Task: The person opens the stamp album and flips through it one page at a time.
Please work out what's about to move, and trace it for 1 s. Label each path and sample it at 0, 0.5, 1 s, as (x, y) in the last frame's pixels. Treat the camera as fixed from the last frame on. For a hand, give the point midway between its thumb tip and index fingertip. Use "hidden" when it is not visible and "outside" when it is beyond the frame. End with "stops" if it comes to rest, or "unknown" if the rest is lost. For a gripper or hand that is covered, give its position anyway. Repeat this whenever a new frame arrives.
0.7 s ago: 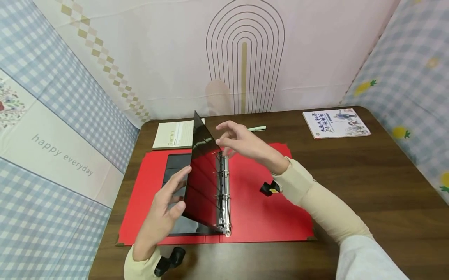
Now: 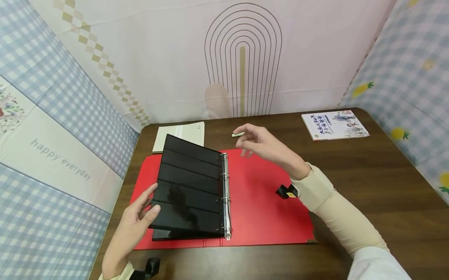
right hand: (238, 140) (250, 142) unknown

